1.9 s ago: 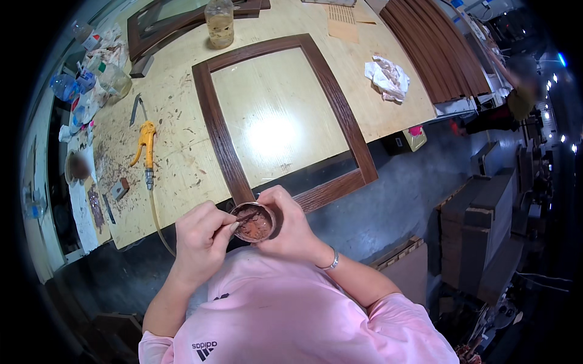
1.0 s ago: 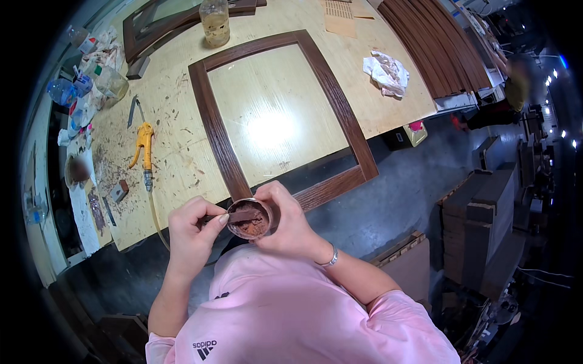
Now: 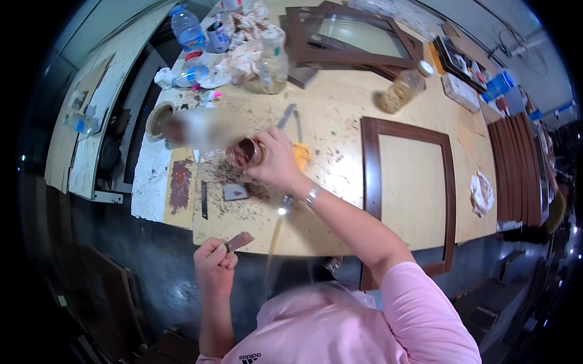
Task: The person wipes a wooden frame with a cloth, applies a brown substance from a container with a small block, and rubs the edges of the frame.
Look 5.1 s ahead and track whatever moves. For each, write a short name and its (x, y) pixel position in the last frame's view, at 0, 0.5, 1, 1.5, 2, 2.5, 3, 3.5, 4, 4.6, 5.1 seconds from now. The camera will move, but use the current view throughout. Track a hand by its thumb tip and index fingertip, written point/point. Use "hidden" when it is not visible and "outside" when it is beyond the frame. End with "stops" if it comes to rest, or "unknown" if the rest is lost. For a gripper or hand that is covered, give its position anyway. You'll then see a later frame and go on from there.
small cup of brown filler: (248, 152) (230, 139) (216, 129) stops
flat metal putty blade: (237, 242) (238, 228) (346, 266) (354, 277) (357, 277) (357, 277) (358, 278) (351, 273) (356, 274) stops
left hand: (223, 246)/(223, 248) (228, 230)/(230, 229) (332, 261)/(339, 260) (345, 284)/(346, 278) (347, 283)/(349, 279) (347, 284)/(350, 279) (348, 284)/(350, 280) (343, 275)/(344, 273) (345, 280)/(348, 277) (348, 282)/(349, 278) (347, 284)/(354, 280)
right hand: (248, 169)/(255, 142) (272, 139)/(278, 118) (447, 230)/(454, 226) unknown

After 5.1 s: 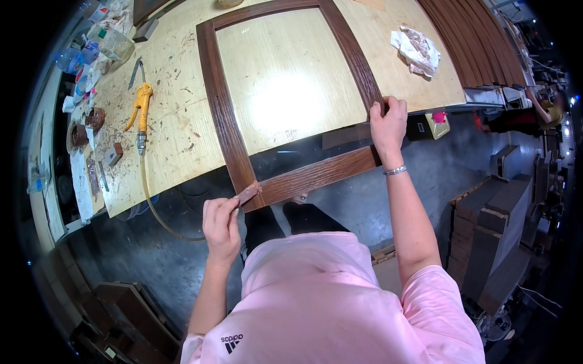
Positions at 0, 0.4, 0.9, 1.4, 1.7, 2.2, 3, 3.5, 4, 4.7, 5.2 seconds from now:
flat metal putty blade: (245, 195) (245, 196) (245, 198) (245, 198) (242, 195) (238, 195) (210, 180) (90, 140) hidden hidden hidden
stained white cloth: hidden hidden hidden hidden hidden hidden (97, 56) (97, 56) (97, 56) (76, 34) (74, 60)
left hand: (234, 209)/(235, 201) (234, 210)/(236, 201) (235, 211)/(235, 203) (235, 210)/(235, 202) (227, 205)/(230, 200) (225, 202)/(232, 200) (198, 193)/(204, 190) (85, 151)/(86, 150) (105, 97)/(103, 89) unknown

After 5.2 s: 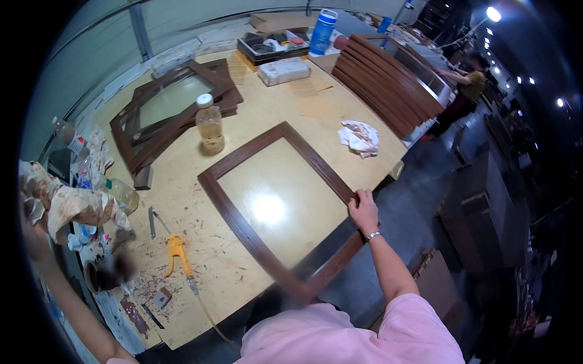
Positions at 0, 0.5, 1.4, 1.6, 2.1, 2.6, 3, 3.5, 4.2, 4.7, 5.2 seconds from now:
stained white cloth: (93, 211) (128, 261) (308, 288) (302, 299) (298, 299) (313, 307) (308, 296) (322, 305) (322, 305) (312, 305) (309, 308)
right hand: (352, 199)/(357, 195) (348, 198)/(353, 193) (323, 182)/(331, 174) stops

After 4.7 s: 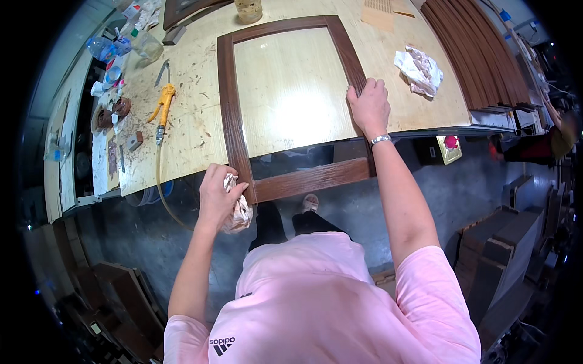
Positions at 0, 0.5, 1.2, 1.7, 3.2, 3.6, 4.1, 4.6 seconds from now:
stained white cloth: (237, 207) (219, 201) (218, 207) (212, 205) (234, 212) (235, 212) (237, 211) (237, 220)
left hand: (238, 181)/(232, 176) (276, 181)/(273, 172) (266, 183)/(263, 180) (259, 183)/(257, 180) (259, 181)/(254, 175) (258, 182)/(252, 175) (243, 175)/(238, 172) (230, 202)/(231, 196)

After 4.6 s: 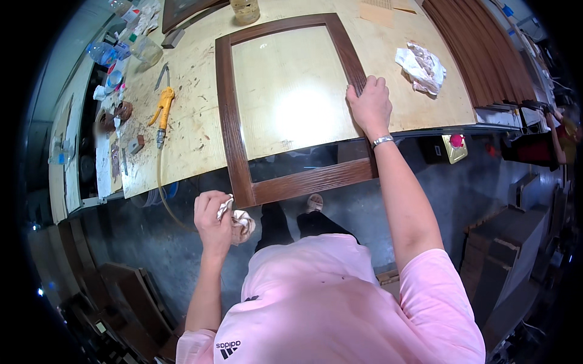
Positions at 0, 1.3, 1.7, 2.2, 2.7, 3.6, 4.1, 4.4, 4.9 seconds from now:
flat metal putty blade: hidden hidden hidden (119, 118) (122, 114) (119, 125) (117, 132) (139, 146) (215, 198)
stained white cloth: (237, 222) (362, 104) (293, 85) (233, 47) (239, 55) (239, 56) (237, 56) (224, 63) (355, 79)
left hand: (230, 204)/(231, 199) (237, 187)/(234, 169) (194, 177)/(199, 171) (117, 147)/(116, 143) (121, 113)/(119, 120) (118, 117)/(122, 120) (112, 141)/(114, 140) (132, 159)/(134, 156) (200, 202)/(204, 202)
right hand: (351, 89)/(368, 86) (366, 103)/(362, 73) (286, 65)/(282, 70) (215, 69)/(215, 67) (218, 76)/(220, 75) (217, 77)/(218, 76) (214, 78)/(216, 77) (219, 64)/(221, 63) (346, 76)/(350, 75)

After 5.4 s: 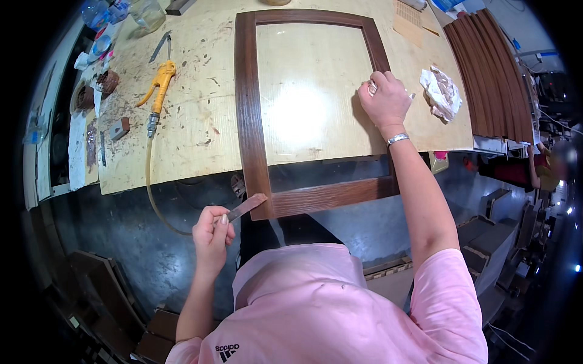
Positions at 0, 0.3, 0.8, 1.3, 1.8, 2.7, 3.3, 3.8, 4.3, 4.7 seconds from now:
flat metal putty blade: (244, 207) (248, 206) (248, 205) (250, 206) (252, 208) (256, 205) (251, 213) (257, 206) (201, 173) (145, 207)
left hand: (223, 215)/(228, 214) (228, 214)/(233, 214) (229, 212)/(234, 213) (229, 220)/(233, 213) (236, 224)/(237, 215) (238, 222)/(242, 213) (234, 225)/(237, 217) (238, 217)/(241, 210) (210, 194)/(215, 187) (162, 212)/(164, 203)
right hand: (367, 84)/(372, 83) (366, 84)/(371, 83) (366, 84)/(370, 83) (365, 84)/(370, 83) (365, 84)/(370, 84) (365, 83)/(371, 83) (364, 84)/(370, 84) (364, 87)/(371, 79) (361, 74)/(364, 72) (354, 73)/(354, 63)

